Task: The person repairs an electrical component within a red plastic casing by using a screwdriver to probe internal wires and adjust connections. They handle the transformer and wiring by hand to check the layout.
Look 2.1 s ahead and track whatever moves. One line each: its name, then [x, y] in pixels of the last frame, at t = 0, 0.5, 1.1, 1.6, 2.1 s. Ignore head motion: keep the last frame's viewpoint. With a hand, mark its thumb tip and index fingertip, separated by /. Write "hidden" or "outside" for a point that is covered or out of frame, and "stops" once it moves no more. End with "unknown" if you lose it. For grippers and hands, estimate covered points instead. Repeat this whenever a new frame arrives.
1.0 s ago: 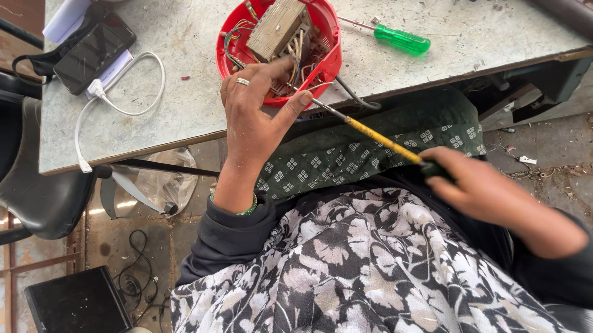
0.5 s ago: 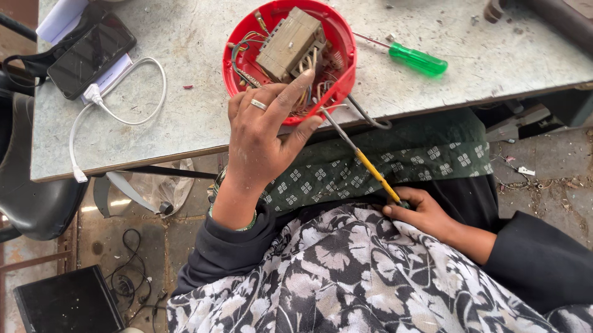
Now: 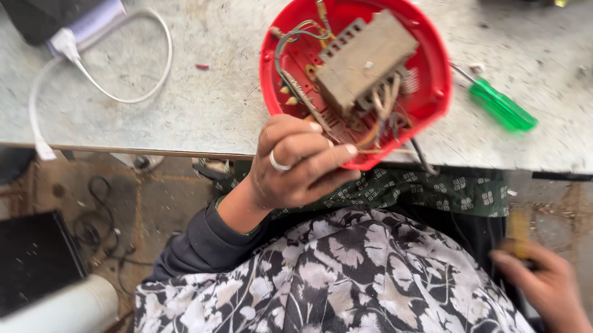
red plastic casing with transformer: [355, 76] [360, 68] [354, 56] [346, 59] [348, 67]
long screwdriver with yellow shaft and dark green handle: [519, 227] [522, 158] [529, 31] [543, 55] [543, 55]
left hand: [358, 172]/[350, 151] [332, 173]/[345, 172] [324, 168]/[335, 159] [337, 157]/[330, 126] [382, 172]/[356, 130]

